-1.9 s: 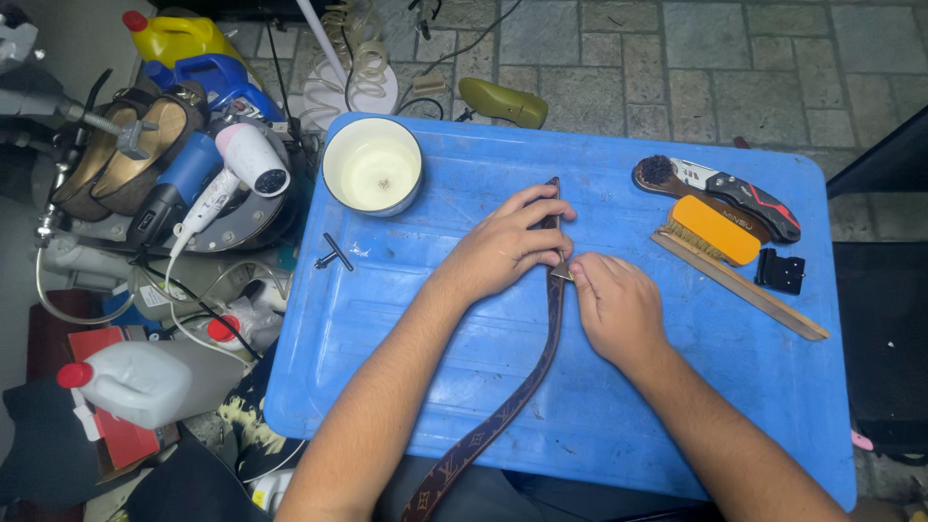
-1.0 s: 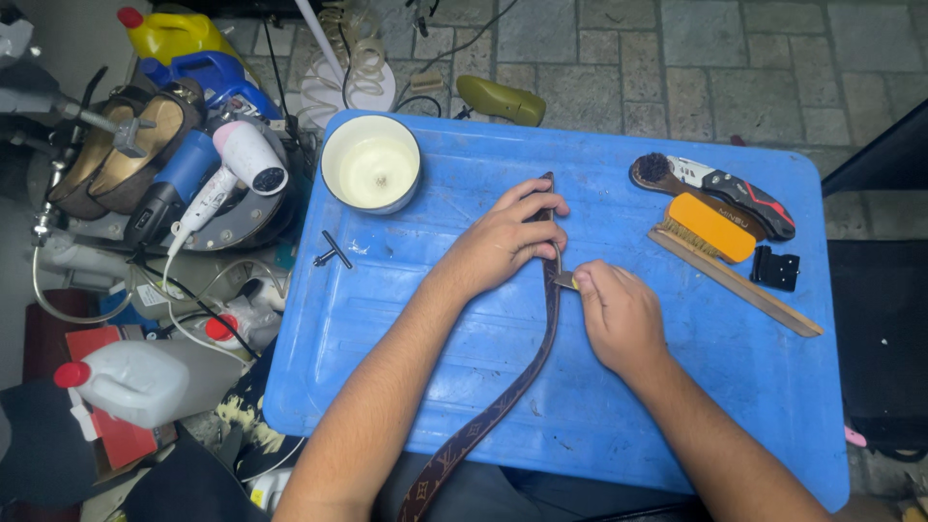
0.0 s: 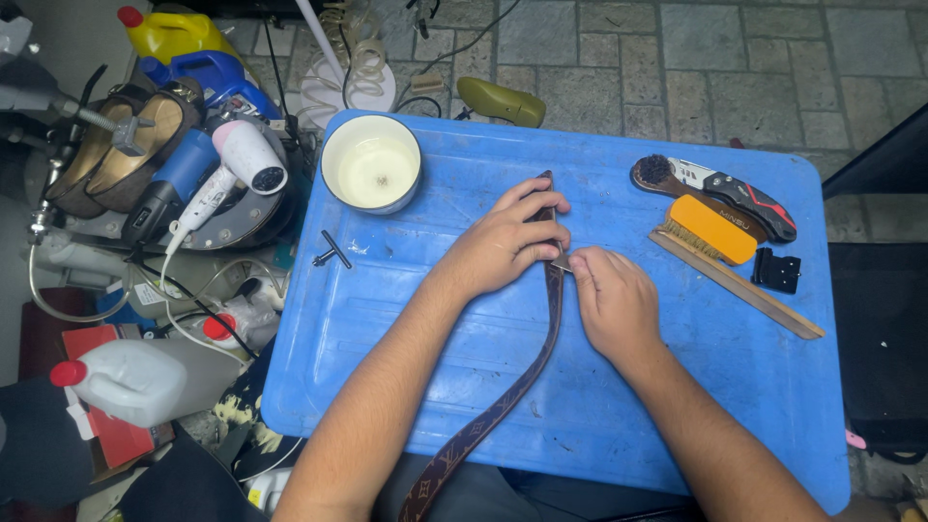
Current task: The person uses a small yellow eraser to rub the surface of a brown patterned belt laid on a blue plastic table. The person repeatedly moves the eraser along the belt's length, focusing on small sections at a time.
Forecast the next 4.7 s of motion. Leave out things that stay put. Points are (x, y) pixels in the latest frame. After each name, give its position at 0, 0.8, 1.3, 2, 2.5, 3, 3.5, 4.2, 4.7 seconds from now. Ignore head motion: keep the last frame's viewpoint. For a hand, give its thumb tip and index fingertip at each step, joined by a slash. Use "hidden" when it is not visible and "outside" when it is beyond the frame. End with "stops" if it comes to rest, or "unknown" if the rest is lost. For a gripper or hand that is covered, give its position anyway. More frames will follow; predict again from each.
small yellow tool with a blade-like tip: (567, 264) (569, 285) (570, 263) (568, 283) (570, 275) (567, 272) (575, 257) (571, 291) (574, 285)
right hand: (575, 260)/(577, 263) (577, 280)/(578, 284) (578, 257)/(579, 260) (577, 275)/(578, 279) (577, 271)/(580, 275) (575, 265)/(576, 267) (582, 255)/(583, 259) (579, 286)/(582, 288) (582, 280)/(584, 281)

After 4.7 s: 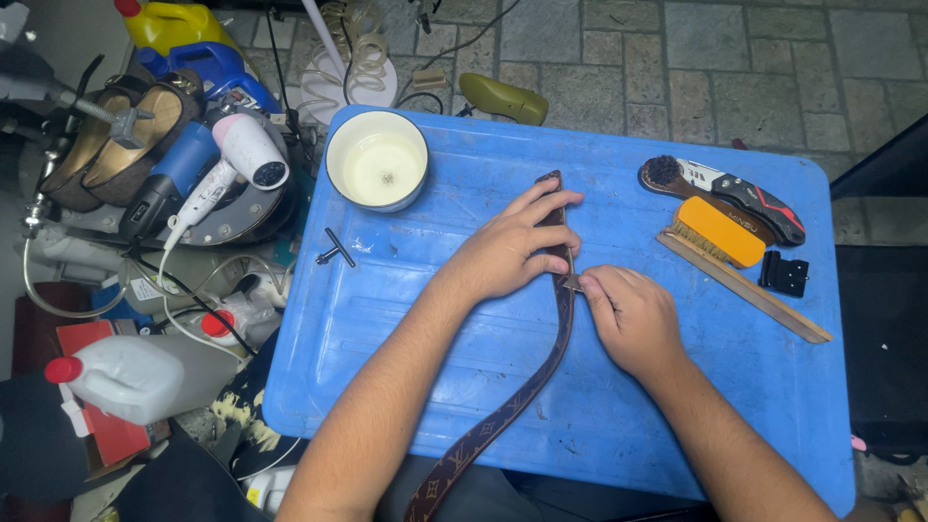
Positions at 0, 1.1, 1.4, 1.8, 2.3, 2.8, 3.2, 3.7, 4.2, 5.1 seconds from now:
brown patterned belt: (551, 361) (552, 363) (552, 361) (552, 364) (548, 360) (548, 363) (546, 362) (569, 368) (554, 358) (576, 367)
small yellow tool with a blade-like tip: (577, 286) (577, 292) (577, 295) (577, 299) (605, 295) (595, 293) (606, 294) (622, 292) (628, 310) (673, 324)
left hand: (567, 278)/(571, 253) (567, 277)/(569, 252) (568, 276)/(569, 253) (567, 279)/(566, 256) (566, 269)/(574, 247) (565, 270)/(573, 246) (562, 268)/(579, 240) (576, 290)/(590, 245) (577, 280)/(577, 263) (587, 321)/(579, 299)
right hand: (586, 282)/(586, 282) (586, 289)/(586, 290) (585, 292)/(586, 294) (584, 300)/(584, 302) (610, 295)/(601, 289) (585, 299)/(581, 287) (585, 307)/(574, 286) (593, 292)/(587, 293) (606, 317)/(601, 322) (649, 314)/(638, 319)

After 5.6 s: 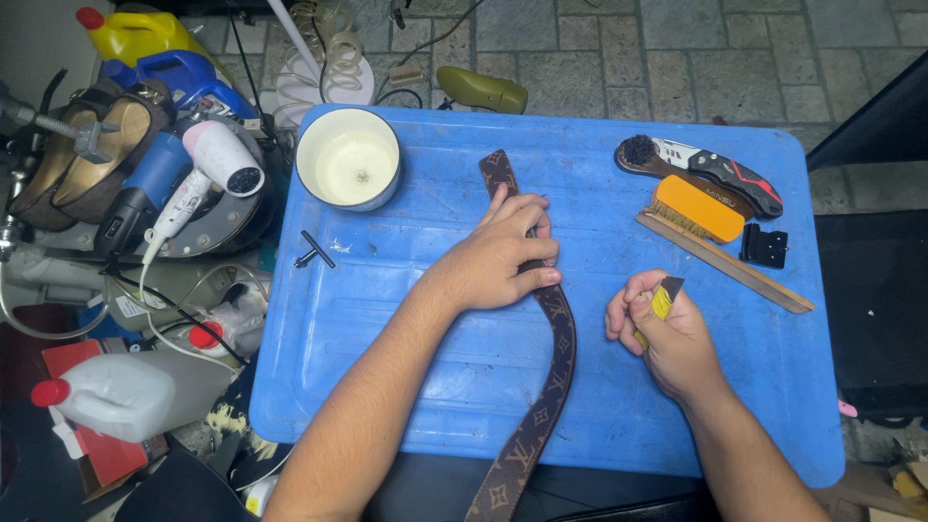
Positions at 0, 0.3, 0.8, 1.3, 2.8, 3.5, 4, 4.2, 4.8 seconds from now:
brown patterned belt: (564, 348) (554, 344) (489, 331) (459, 310) (535, 326) stops
small yellow tool with a blade-like tip: (660, 304) (677, 306) (825, 311) (659, 277) (547, 250) (550, 251) (552, 256) stops
left hand: (557, 283)/(544, 268) (547, 281)/(536, 269) (492, 260)/(486, 249) (501, 220)/(490, 181) (539, 252)/(559, 232) (539, 253)/(547, 240) stops
right hand: (639, 292)/(629, 296) (656, 293)/(649, 296) (812, 277)/(803, 284) (661, 287)/(652, 269) (555, 251)/(566, 250) (558, 250)/(565, 254) (560, 253)/(564, 257) stops

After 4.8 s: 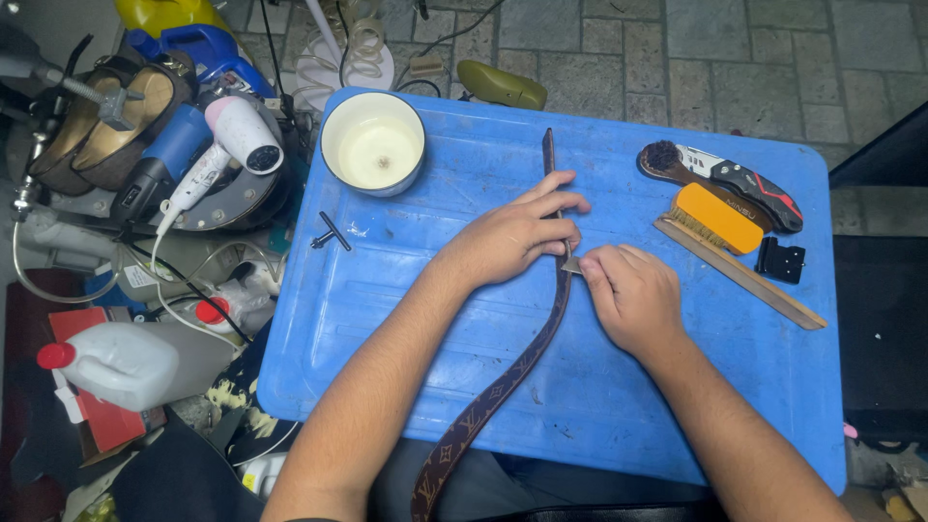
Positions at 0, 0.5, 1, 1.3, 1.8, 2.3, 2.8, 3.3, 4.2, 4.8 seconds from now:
small yellow tool with a blade-like tip: (576, 267) (571, 282) (571, 301) (571, 259) (569, 274) (562, 304) (565, 289) (555, 330) (575, 253) (570, 260)
right hand: (585, 264)/(590, 268) (578, 278)/(583, 283) (580, 297)/(583, 300) (579, 256)/(586, 261) (577, 269)/(584, 276) (569, 299)/(575, 302) (570, 285)/(581, 290) (563, 328)/(572, 333) (583, 249)/(591, 252) (575, 253)/(585, 261)

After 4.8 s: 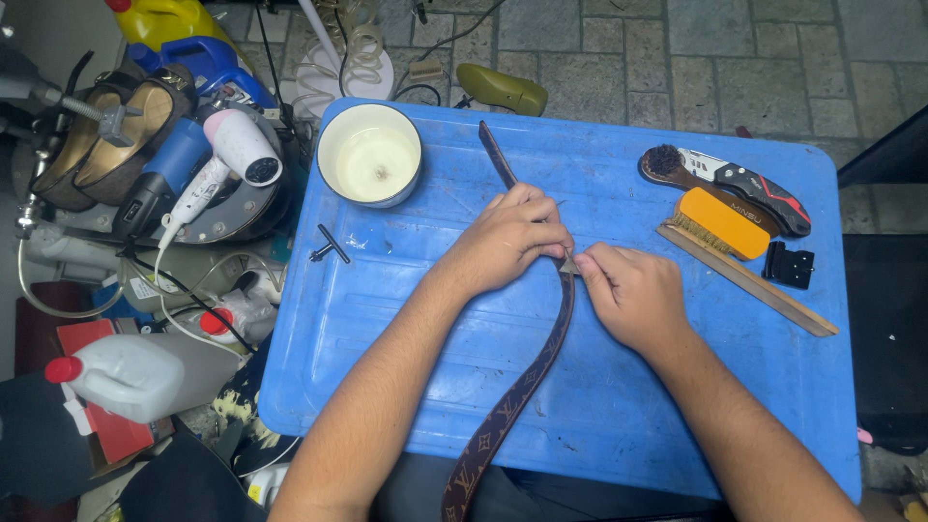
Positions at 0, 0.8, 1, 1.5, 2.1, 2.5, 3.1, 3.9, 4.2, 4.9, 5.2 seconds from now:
small yellow tool with a blade-like tip: (573, 267) (577, 290) (581, 296) (576, 274) (572, 267) (559, 314) (571, 283) (559, 330) (576, 295) (568, 278) (569, 282)
right hand: (577, 260)/(588, 267) (584, 282)/(589, 289) (589, 290)/(591, 297) (584, 266)/(590, 277) (583, 260)/(591, 273) (568, 301)/(579, 315) (579, 277)/(585, 290) (566, 318)/(575, 328) (585, 287)/(589, 296) (576, 268)/(588, 286) (578, 276)/(586, 292)

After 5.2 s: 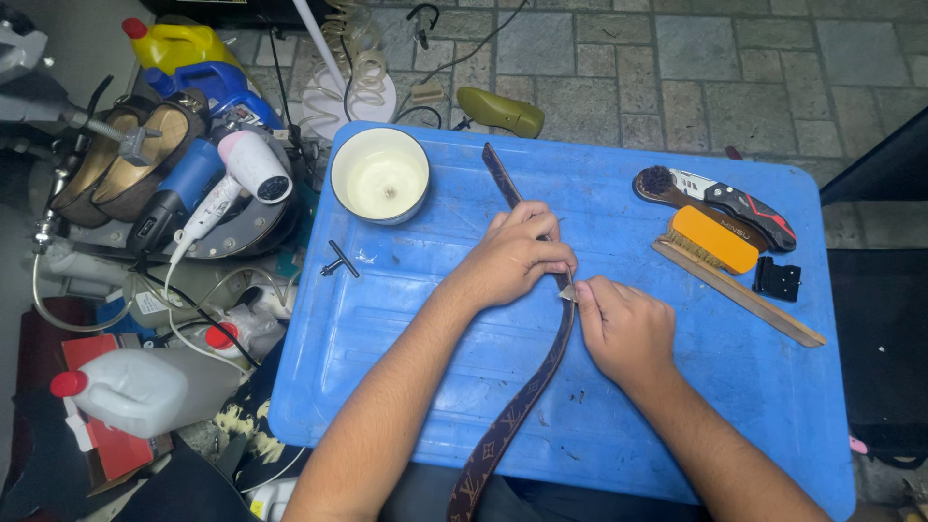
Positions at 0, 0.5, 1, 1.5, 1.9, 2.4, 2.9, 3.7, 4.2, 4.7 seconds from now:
brown patterned belt: (563, 336) (561, 336) (563, 336) (566, 337) (563, 338) (575, 321) (558, 324) (558, 326) (561, 325) (559, 334)
small yellow tool with a blade-like tip: (571, 293) (566, 306) (569, 299) (574, 284) (549, 382) (588, 377) (592, 340) (570, 316) (574, 311) (566, 327)
left hand: (567, 275)/(570, 268) (568, 274)/(572, 267) (569, 274)/(573, 270) (569, 274)/(572, 267) (569, 273)/(571, 267) (568, 254)/(578, 232) (561, 315)/(571, 297) (563, 310)/(571, 296) stops
right hand: (580, 287)/(588, 302) (575, 294)/(587, 311) (578, 288)/(591, 307) (582, 276)/(591, 292) (557, 373)/(566, 382) (551, 394)/(582, 370) (586, 348)/(583, 338) (580, 314)/(579, 316) (584, 305)/(584, 309) (575, 321)/(575, 327)

